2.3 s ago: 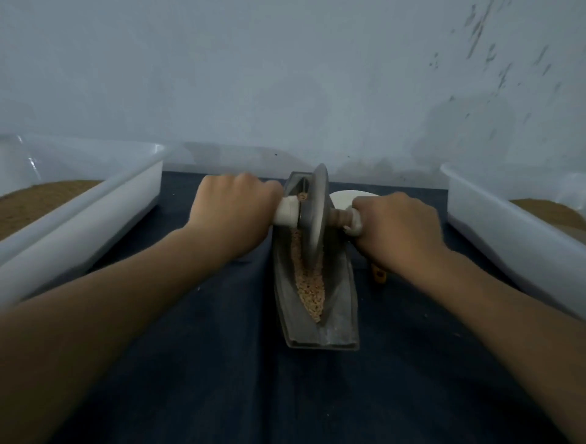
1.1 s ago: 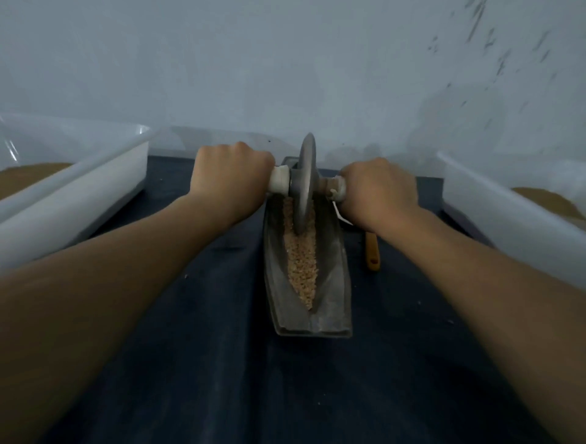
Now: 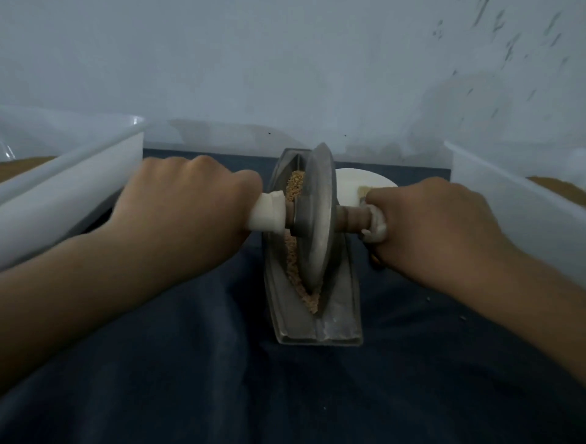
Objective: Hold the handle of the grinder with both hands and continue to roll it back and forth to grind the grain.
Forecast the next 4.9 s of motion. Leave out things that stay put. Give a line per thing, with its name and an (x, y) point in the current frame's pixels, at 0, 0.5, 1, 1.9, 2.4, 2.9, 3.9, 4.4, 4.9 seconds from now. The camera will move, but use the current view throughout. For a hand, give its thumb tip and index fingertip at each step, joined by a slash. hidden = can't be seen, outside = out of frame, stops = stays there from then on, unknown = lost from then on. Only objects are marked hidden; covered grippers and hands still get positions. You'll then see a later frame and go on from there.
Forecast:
metal grinding wheel with wooden handles: (318, 217) (314, 212) (310, 176) (319, 213) (312, 183) (304, 175) (316, 213) (314, 192) (296, 174)
left hand: (222, 211)/(217, 202) (227, 211)/(222, 199) (249, 171)/(250, 170) (218, 205)/(220, 198) (242, 179)/(247, 176) (250, 170)/(249, 169) (220, 214)/(222, 203) (243, 189)/(248, 184) (248, 169)/(245, 172)
right hand: (374, 232)/(393, 227) (376, 231)/(394, 227) (354, 192)/(362, 195) (374, 236)/(391, 226) (353, 199)/(364, 199) (350, 183)/(350, 182) (373, 231)/(396, 231) (359, 211)/(373, 211) (345, 180)/(345, 175)

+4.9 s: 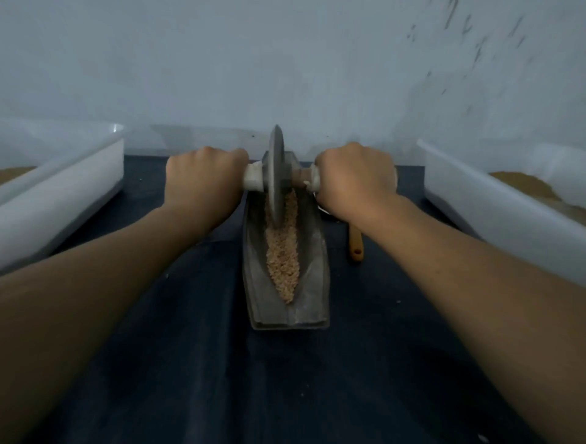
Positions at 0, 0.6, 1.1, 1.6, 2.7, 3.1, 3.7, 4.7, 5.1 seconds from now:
metal grinding wheel with wooden handles: (277, 177) (287, 178) (295, 211) (296, 212) (280, 177) (296, 214) (292, 217) (277, 176) (296, 212)
left hand: (230, 173)/(226, 175) (231, 174)/(230, 175) (208, 213)/(207, 207) (205, 211)/(208, 204) (231, 178)/(231, 179) (213, 218)/(209, 210) (207, 219)/(207, 209) (228, 178)/(224, 180) (207, 207)/(209, 203)
right hand: (324, 181)/(325, 176) (330, 183)/(330, 183) (347, 225)/(356, 217) (348, 228)/(361, 222) (332, 180)/(330, 180) (351, 233)/(363, 221) (351, 230)/(369, 223) (336, 182)/(331, 180) (347, 224)/(357, 217)

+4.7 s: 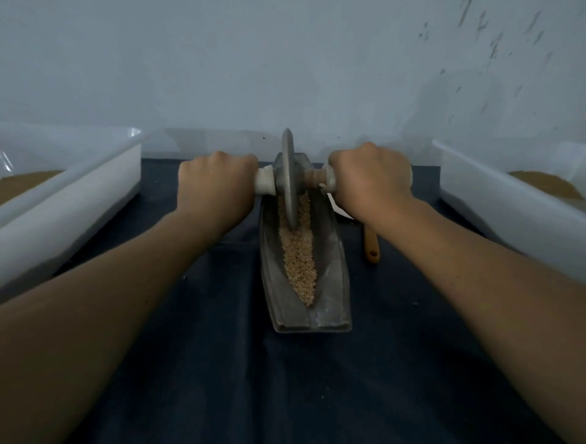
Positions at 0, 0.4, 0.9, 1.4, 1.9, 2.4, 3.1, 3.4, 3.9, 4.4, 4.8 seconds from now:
metal grinding wheel with wooden handles: (290, 179) (310, 214) (304, 217) (298, 191) (304, 178) (304, 209) (302, 190) (307, 201) (303, 179) (299, 186) (310, 219)
left hand: (242, 181)/(238, 183) (222, 210)/(225, 206) (220, 218)/(216, 213) (236, 192)/(233, 192) (245, 167)/(248, 167) (227, 209)/(226, 206) (236, 187)/(238, 188) (237, 202)/(239, 196) (251, 166)/(254, 164) (241, 183)/(241, 178) (224, 230)/(213, 217)
right hand: (349, 183)/(344, 181) (361, 225)/(371, 219) (373, 239)/(382, 227) (349, 199)/(356, 200) (342, 187)/(345, 189) (353, 212)/(369, 212) (343, 199)/(354, 200) (358, 220)/(370, 215) (341, 187)/(341, 187) (346, 192)/(345, 188) (374, 240)/(382, 220)

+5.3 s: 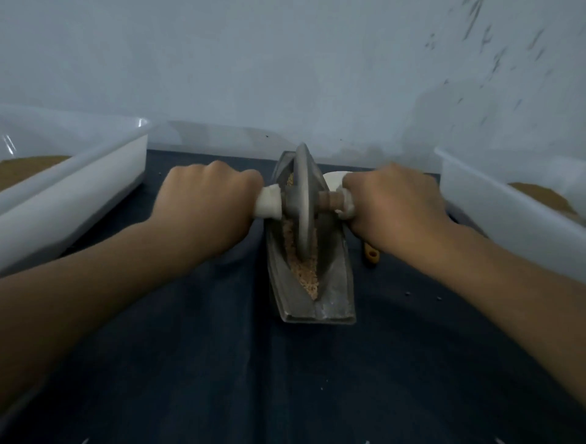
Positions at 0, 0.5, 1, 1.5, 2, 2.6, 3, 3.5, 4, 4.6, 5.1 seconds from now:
metal grinding wheel with wooden handles: (303, 201) (303, 176) (307, 184) (309, 214) (325, 215) (310, 211) (306, 176) (310, 193) (313, 217) (308, 220) (315, 205)
left hand: (238, 200)/(233, 197) (250, 172)/(248, 170) (248, 175)/(249, 173) (234, 216)/(231, 207) (230, 202)/(240, 196) (238, 211)/(233, 202) (255, 164)/(254, 164) (246, 182)/(247, 181) (229, 221)/(229, 207) (230, 232)/(225, 213) (244, 199)/(244, 190)
right hand: (360, 209)/(365, 205) (346, 189)/(345, 189) (349, 199)/(350, 198) (365, 229)/(376, 220) (367, 240)/(370, 235) (362, 231)/(374, 227) (343, 188)/(346, 189) (348, 204)/(357, 205) (365, 236)/(384, 231) (375, 232)/(390, 227) (362, 220)/(378, 223)

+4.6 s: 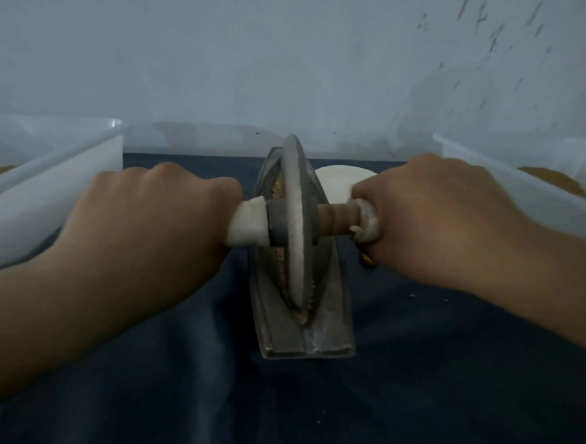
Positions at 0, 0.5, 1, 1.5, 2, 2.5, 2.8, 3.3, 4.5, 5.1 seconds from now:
metal grinding wheel with wooden handles: (296, 221) (303, 203) (291, 175) (290, 179) (299, 205) (302, 219) (288, 170) (294, 202) (296, 211) (311, 214)
left hand: (210, 239)/(202, 219) (224, 201)/(220, 191) (235, 172)/(231, 169) (234, 182)/(227, 176) (210, 211)/(210, 203) (210, 224)/(209, 209) (240, 171)/(236, 167) (223, 197)/(223, 196) (213, 216)/(213, 207) (208, 211)/(213, 205)
right hand: (371, 230)/(387, 224) (356, 217)/(374, 219) (343, 183)/(342, 183) (342, 185)/(343, 183) (351, 220)/(365, 215) (367, 243)/(382, 229) (338, 172)/(334, 171) (347, 207)/(355, 202) (360, 230)/(367, 218) (365, 236)/(379, 226)

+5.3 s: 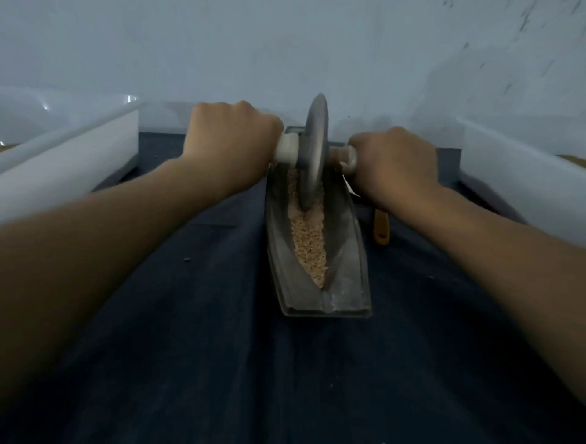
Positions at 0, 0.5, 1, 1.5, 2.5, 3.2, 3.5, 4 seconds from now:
metal grinding wheel with wooden handles: (313, 153) (315, 185) (305, 150) (306, 150) (306, 149) (301, 144) (312, 139) (312, 135)
left hand: (249, 141)/(254, 140) (227, 188)/(231, 181) (246, 158)/(245, 151) (247, 158)/(244, 151) (261, 162)/(277, 75) (253, 159)/(276, 71) (261, 153)/(270, 131) (255, 153)/(256, 135)
right hand: (359, 165)/(361, 165) (376, 208)/(386, 201) (367, 154)/(360, 153) (356, 155)/(360, 155) (357, 153)/(360, 153) (352, 150)/(353, 150) (350, 164)/(353, 159) (349, 173)/(354, 163)

